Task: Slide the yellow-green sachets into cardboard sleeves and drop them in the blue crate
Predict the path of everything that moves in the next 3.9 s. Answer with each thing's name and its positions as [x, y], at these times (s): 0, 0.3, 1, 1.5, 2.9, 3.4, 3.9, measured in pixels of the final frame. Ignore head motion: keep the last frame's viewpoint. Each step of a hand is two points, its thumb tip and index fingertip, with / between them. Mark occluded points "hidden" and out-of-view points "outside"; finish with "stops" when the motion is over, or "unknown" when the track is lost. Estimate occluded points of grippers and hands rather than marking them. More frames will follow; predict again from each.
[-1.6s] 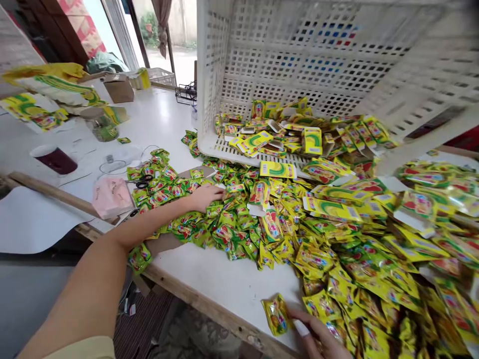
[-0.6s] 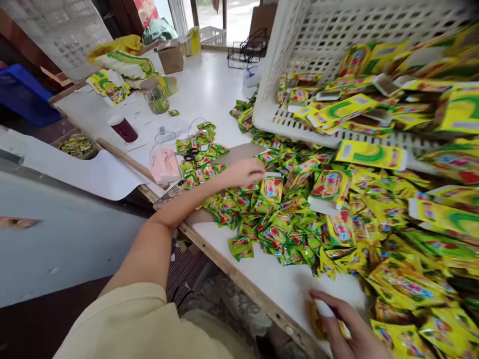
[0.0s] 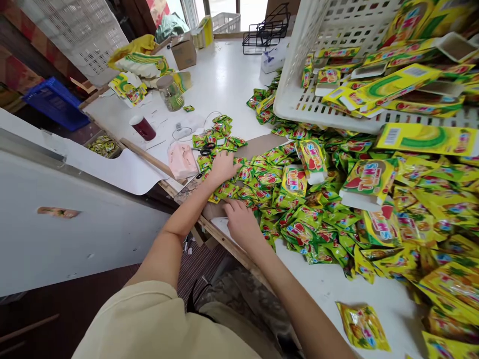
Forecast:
white plastic crate: [382, 55] [382, 55] [382, 55] [382, 55] [382, 55] outside outside
heap of green sachets: [273, 199] [281, 202] [285, 191] [309, 209] [301, 221] stops
left hand: [242, 163]/[237, 156] [258, 169]/[255, 159] [253, 146]/[244, 135] [303, 186]/[303, 177] [284, 120]/[278, 114] [312, 120]/[310, 107] [321, 143]/[326, 138]
right hand: [233, 217]/[223, 209] [250, 214]/[241, 202] [256, 198]/[250, 188] [287, 227]/[279, 219] unknown

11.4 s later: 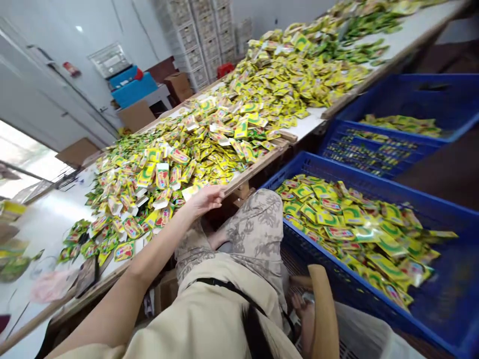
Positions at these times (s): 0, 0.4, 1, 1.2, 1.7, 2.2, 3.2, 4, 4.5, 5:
bunch of yellow cardboard sleeves: [146, 184] [146, 184] [146, 184] [143, 186] [141, 175] [123, 181] [115, 198] stops
yellow-green cardboard sleeve: hidden hidden hidden hidden hidden hidden [160, 174] [141, 200] [128, 201] [131, 202]
yellow-green cardboard sleeve: hidden hidden hidden hidden hidden hidden [163, 188] [160, 178] [160, 172] [160, 181]
yellow-green cardboard sleeve: hidden hidden hidden hidden hidden hidden [123, 198] [135, 188] stops
left hand: [225, 188]/[228, 188] [221, 203]/[224, 201] [184, 212]/[183, 199] [185, 207]/[178, 194] [151, 183]/[143, 177] [138, 192]/[135, 185] [132, 206]/[119, 192] [145, 206]/[139, 204] [140, 213]/[133, 208] [160, 209]/[160, 205]

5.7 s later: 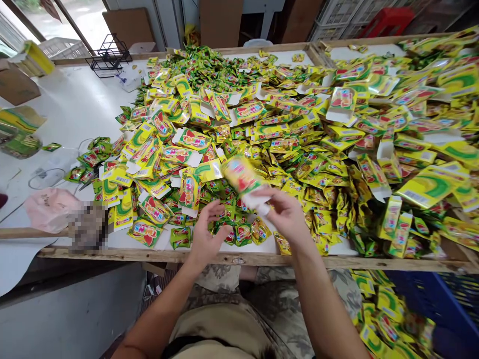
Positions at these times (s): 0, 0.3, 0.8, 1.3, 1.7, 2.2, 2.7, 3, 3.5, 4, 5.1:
yellow-green cardboard sleeve: [189, 190] [189, 190] [189, 190] [189, 190] [189, 190] [189, 190] [189, 190] [189, 190] [198, 209] [243, 233] [244, 237]
yellow-green cardboard sleeve: [244, 182] [218, 189] [195, 161] stops
green sachet: hidden hidden [243, 203] [258, 209] [259, 215] [251, 223] [256, 247] [258, 243] [272, 246] [292, 227] [265, 219]
yellow sachet: hidden hidden [281, 198] [278, 221] [271, 224] [256, 232] [253, 262] [254, 250] [262, 252] [281, 228] [261, 223]
left hand: [228, 222]/[221, 204] [215, 201]/[205, 188] [251, 205]/[245, 192] [267, 209]/[257, 207] [258, 215]/[254, 208] [257, 233]/[255, 214] [262, 251]/[251, 247] [225, 217]/[216, 202] [213, 207]/[191, 187] [226, 219]/[220, 226] [230, 220]/[232, 225]
right hand: [253, 205]/[247, 196] [257, 197]/[254, 201] [277, 198]/[282, 192] [280, 220]/[280, 215] [278, 221]/[280, 223] [264, 232]/[269, 222] [253, 253]/[250, 243] [254, 246]/[248, 239] [266, 248]/[263, 240] [280, 225]/[286, 215] [266, 222]/[260, 214]

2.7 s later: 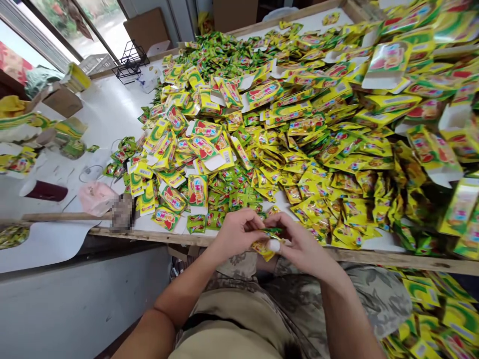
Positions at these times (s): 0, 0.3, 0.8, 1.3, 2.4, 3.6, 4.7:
yellow-green cardboard sleeve: [198, 192] [198, 192] [206, 194] [251, 217] [253, 221] [252, 220] [261, 222]
green sachet: [268, 233] [272, 230] [285, 232] [306, 212] [278, 206] hidden hidden
yellow sachet: [264, 247] [267, 237] [274, 238] [294, 213] [273, 210] hidden hidden
left hand: [274, 237]/[263, 233] [236, 203]/[226, 188] [221, 192]/[202, 175] [235, 204]/[231, 212] [240, 206]/[243, 211] [223, 203]/[243, 207] [243, 204]/[243, 209]
right hand: [264, 239]/[262, 229] [267, 233]/[261, 226] [277, 233]/[276, 227] [292, 210]/[300, 200] [279, 208]/[273, 201] [273, 223]/[269, 212] [293, 224]/[290, 217]

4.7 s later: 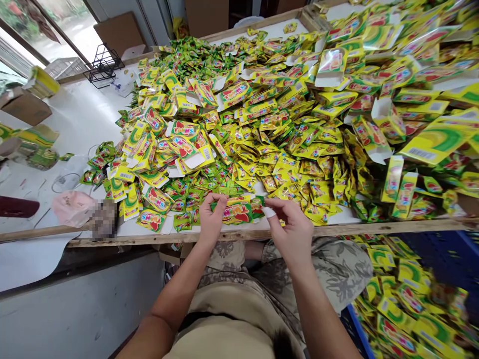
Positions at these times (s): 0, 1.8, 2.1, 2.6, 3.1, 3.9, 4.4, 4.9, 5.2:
yellow-green cardboard sleeve: [239, 210] [250, 215] [249, 215] [250, 213] [250, 214] [252, 213] [250, 210] [251, 215] [250, 215]
right hand: [268, 209]/[266, 204] [257, 206]/[256, 200] [255, 210]/[254, 201] [254, 209]/[256, 203] [254, 213]/[256, 206] [255, 210]/[256, 204] [250, 204]/[253, 201] [257, 214]/[251, 211] [257, 212]/[251, 209]

